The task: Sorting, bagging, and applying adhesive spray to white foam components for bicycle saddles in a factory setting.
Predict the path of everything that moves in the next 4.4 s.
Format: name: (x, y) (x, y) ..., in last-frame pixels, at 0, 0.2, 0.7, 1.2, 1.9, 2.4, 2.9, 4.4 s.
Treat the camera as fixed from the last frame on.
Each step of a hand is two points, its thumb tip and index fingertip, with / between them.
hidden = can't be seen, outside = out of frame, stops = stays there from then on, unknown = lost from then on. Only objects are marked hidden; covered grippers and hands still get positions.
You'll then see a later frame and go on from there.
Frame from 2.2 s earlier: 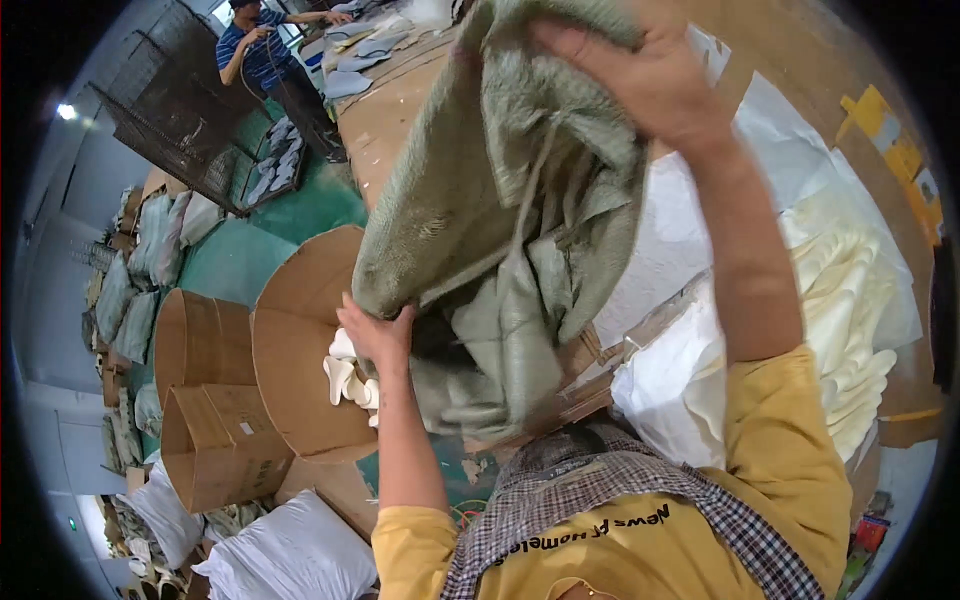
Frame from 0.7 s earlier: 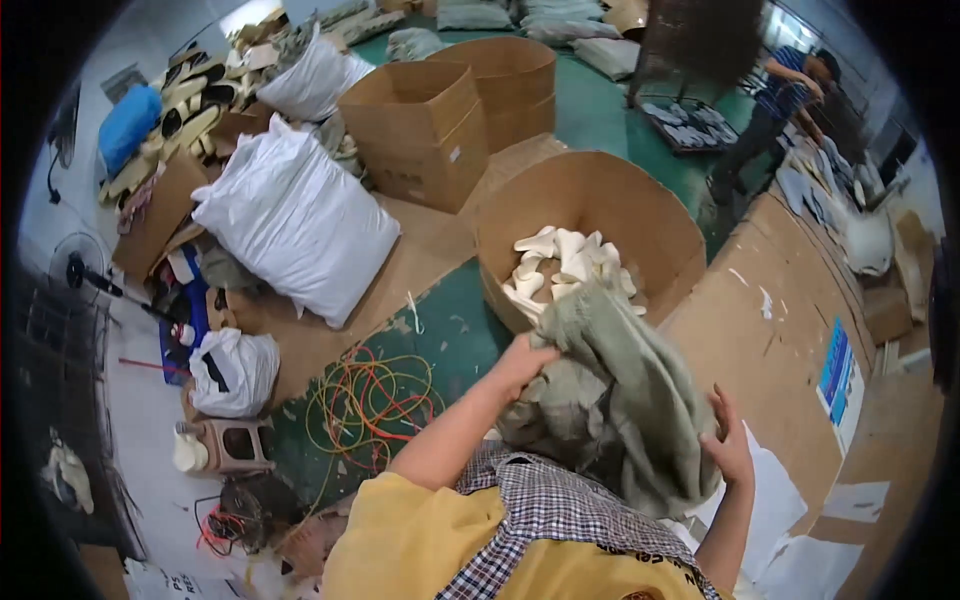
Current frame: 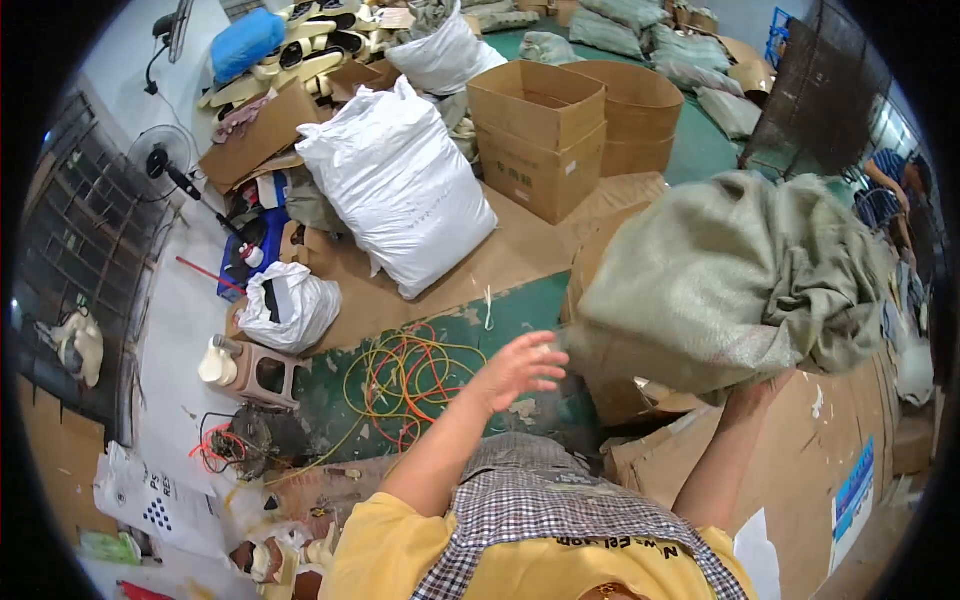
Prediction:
green woven sack: (727, 285) (677, 273) (518, 256) (444, 203) (544, 107) (522, 80) (502, 81) hidden
left hand: (547, 347)/(555, 334) (547, 344)/(566, 336) (522, 297)/(530, 284) (477, 258)/(478, 238) (468, 137)/(464, 134) (512, 99)/(512, 98) (492, 99)/(488, 95) (488, 64)/(488, 67)
right hand: (780, 321)/(765, 302) (702, 339)/(683, 322) (553, 322)/(556, 319) (502, 233)/(507, 221) (566, 107)/(562, 106) (528, 71)/(522, 73) (497, 69)/(492, 74) (537, 95)/(544, 99)

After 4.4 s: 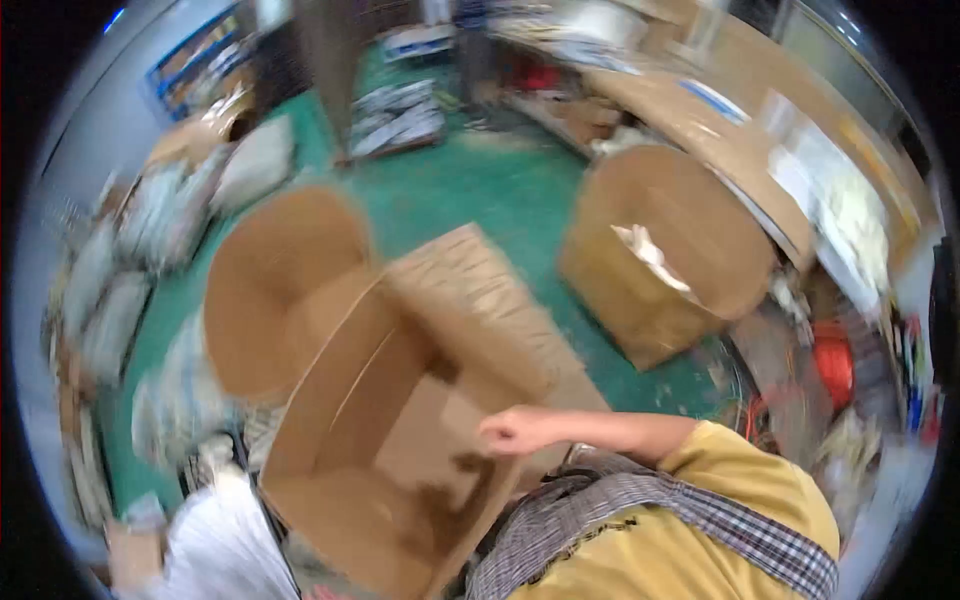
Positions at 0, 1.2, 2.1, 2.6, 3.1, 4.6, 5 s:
metal spray gun: hidden hidden (883, 299) (884, 307) (904, 302) (914, 287) (913, 290)
bunch of white foam saddle pads: hidden hidden (866, 264) (866, 264) (864, 264) (856, 247) (866, 272)
left hand: (298, 572)/(296, 568) (662, 226)/(659, 224) (821, 236)/(819, 234) (857, 280)/(855, 271) (854, 277)/(853, 271) (848, 253)/(846, 250) (853, 272)/(852, 265)
right hand: (494, 449)/(481, 435) (770, 357)/(767, 354) (870, 321)/(873, 322) (874, 320)/(879, 315) (898, 320)/(897, 315) (906, 304)/(907, 300) (906, 308)/(906, 304)

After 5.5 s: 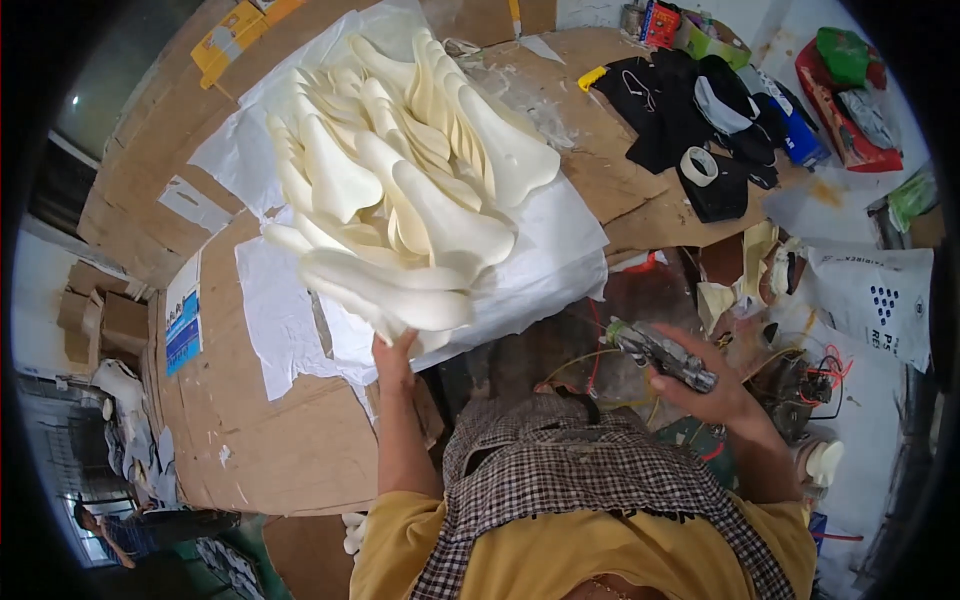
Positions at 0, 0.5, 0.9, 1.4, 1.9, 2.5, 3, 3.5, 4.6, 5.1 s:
metal spray gun: (663, 354) (704, 312) (739, 262) (706, 326) (623, 300) (486, 323) (667, 320) (632, 284) (686, 197) (697, 163)
bunch of white foam saddle pads: (390, 292) (439, 237) (447, 228) (544, 144) (476, 204) (304, 573) hidden hidden hidden hidden
bunch of white foam saddle pads: hidden hidden hidden hidden hidden (417, 228) (439, 205) (332, 277) (431, 153) (512, 132)
left hand: (417, 329)/(399, 310) (444, 282)/(432, 260) (457, 273)/(447, 253) (538, 183)/(523, 172) (498, 251)/(480, 227) (317, 486)/(315, 487) (450, 254)/(427, 235) (340, 318)/(333, 305) (421, 229)/(422, 212) (491, 194)/(483, 180)
right hand: (661, 386)/(654, 328) (694, 352)/(696, 291) (723, 310)/(725, 255) (692, 360)/(704, 318) (625, 325)/(622, 277) (516, 341)/(496, 295) (666, 354)/(663, 282) (626, 329)/(621, 276) (678, 250)/(682, 207) (697, 223)/(687, 181)

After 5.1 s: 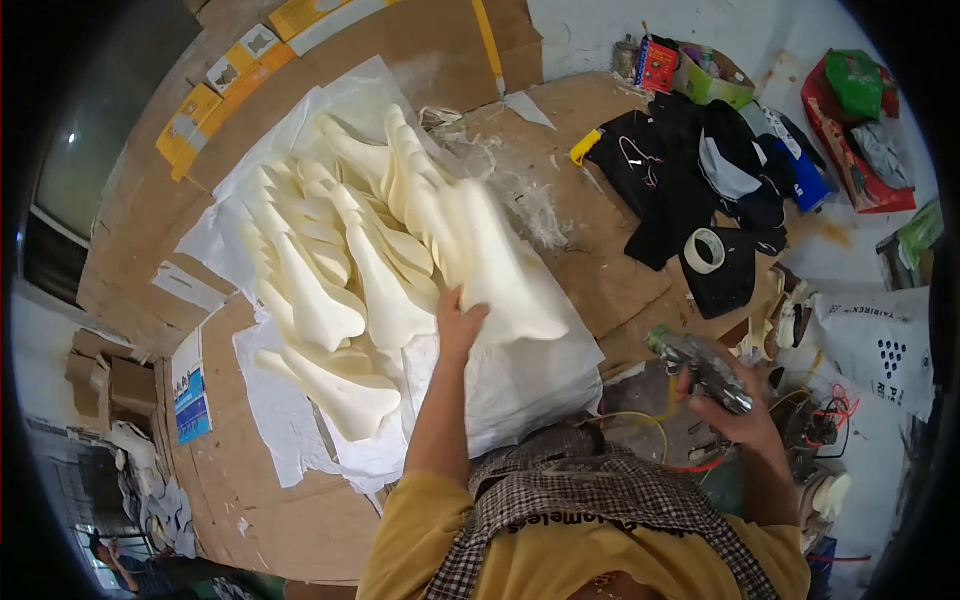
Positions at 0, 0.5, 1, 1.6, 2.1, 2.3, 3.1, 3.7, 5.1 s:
metal spray gun: (702, 371) (679, 341) (654, 368) (462, 455) (449, 500) (432, 531) (489, 483) (614, 431) (645, 376)
bunch of white foam saddle pads: (495, 270) (396, 311) (482, 241) outside hidden hidden hidden hidden hidden
bunch of white foam saddle pads: hidden hidden hidden hidden (364, 375) (362, 370) (297, 330) (316, 302) (485, 211)
left hand: (480, 311)/(471, 292) (394, 356)/(385, 335) (479, 279)/(463, 262) outside (349, 443)/(333, 428) (365, 408)/(348, 397) (294, 355)/(295, 348) (322, 335)/(317, 317) (504, 248)/(494, 234)
right hand: (694, 401)/(690, 341) (672, 375)/(671, 316) (650, 396)/(650, 345) (498, 455)/(454, 411) (484, 509)/(470, 453) (471, 542)/(468, 472) (509, 500)/(516, 437) (607, 455)/(620, 393) (629, 404)/(643, 357)

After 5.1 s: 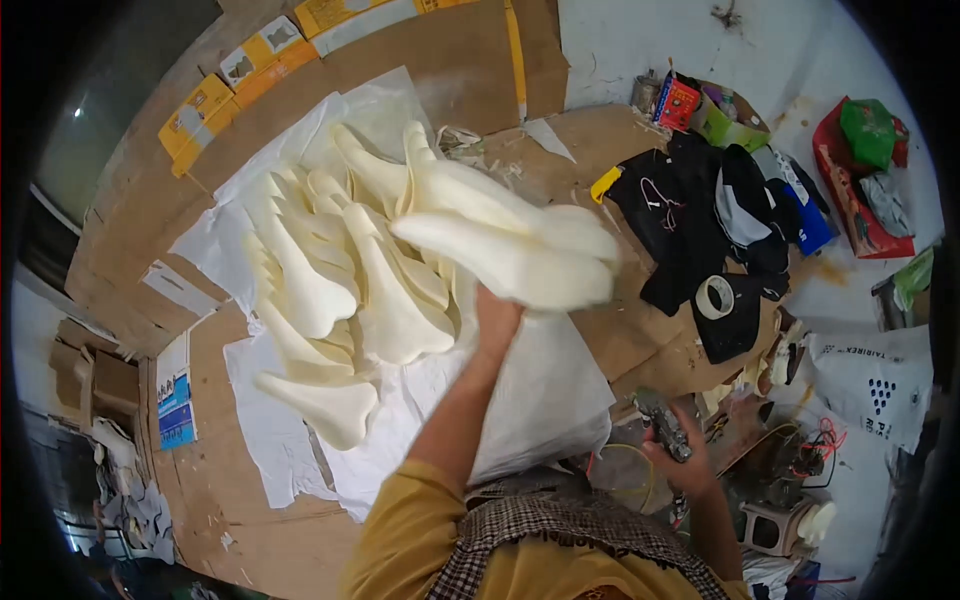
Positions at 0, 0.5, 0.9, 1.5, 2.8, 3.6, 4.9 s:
metal spray gun: (663, 424) (650, 451) (593, 497) (617, 468) (568, 347) (568, 347) (560, 326)
bunch of white foam saddle pads: (513, 247) (478, 239) (357, 295) (329, 404) (416, 338) (360, 490) hidden
left hand: (532, 289)/(520, 271) (503, 278)/(485, 261) (411, 330)/(388, 306) (359, 433)/(345, 407) (397, 355)/(406, 343) (372, 536)/(356, 506) (273, 442)/(274, 435)
right hand: (645, 450)/(659, 405) (636, 478)/(649, 424) (594, 519)/(596, 462) (612, 487)/(623, 431) (517, 259)/(527, 240) (460, 457)/(457, 425) (580, 349)/(583, 315)

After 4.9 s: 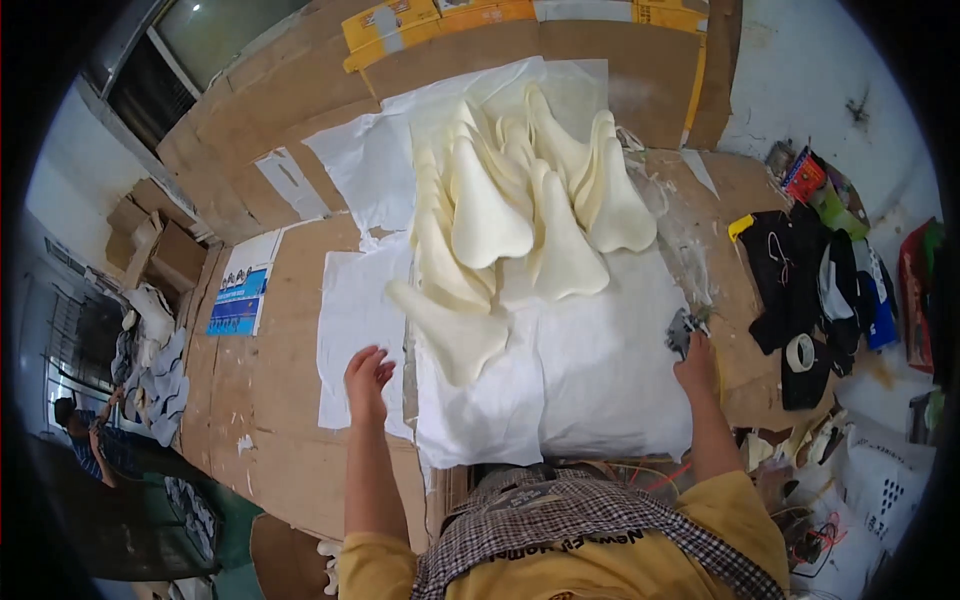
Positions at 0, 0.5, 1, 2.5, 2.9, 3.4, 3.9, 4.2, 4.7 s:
metal spray gun: (684, 331) (677, 370) (619, 342) (689, 421) (796, 337) (765, 339) (709, 353) (656, 335) (634, 342)
bunch of white foam saddle pads: (486, 210) (491, 209) (498, 211) (496, 187) (491, 191) (573, 243) (461, 296) (366, 368) (460, 333)
left hand: (379, 353)/(378, 347) (464, 249)/(455, 234) (473, 245)/(468, 238) (476, 208)/(477, 207) (484, 219)/(475, 213) (556, 273)/(546, 255) (452, 305)/(457, 290) (326, 351)/(320, 334) (455, 365)/(451, 350)
right hand: (686, 361)/(698, 332) (680, 406)/(689, 355) (620, 395)/(644, 324) (678, 456)/(701, 408) (771, 379)/(786, 336) (748, 375)/(753, 340) (710, 392)/(696, 347) (666, 388)/(650, 333) (660, 391)/(646, 329)

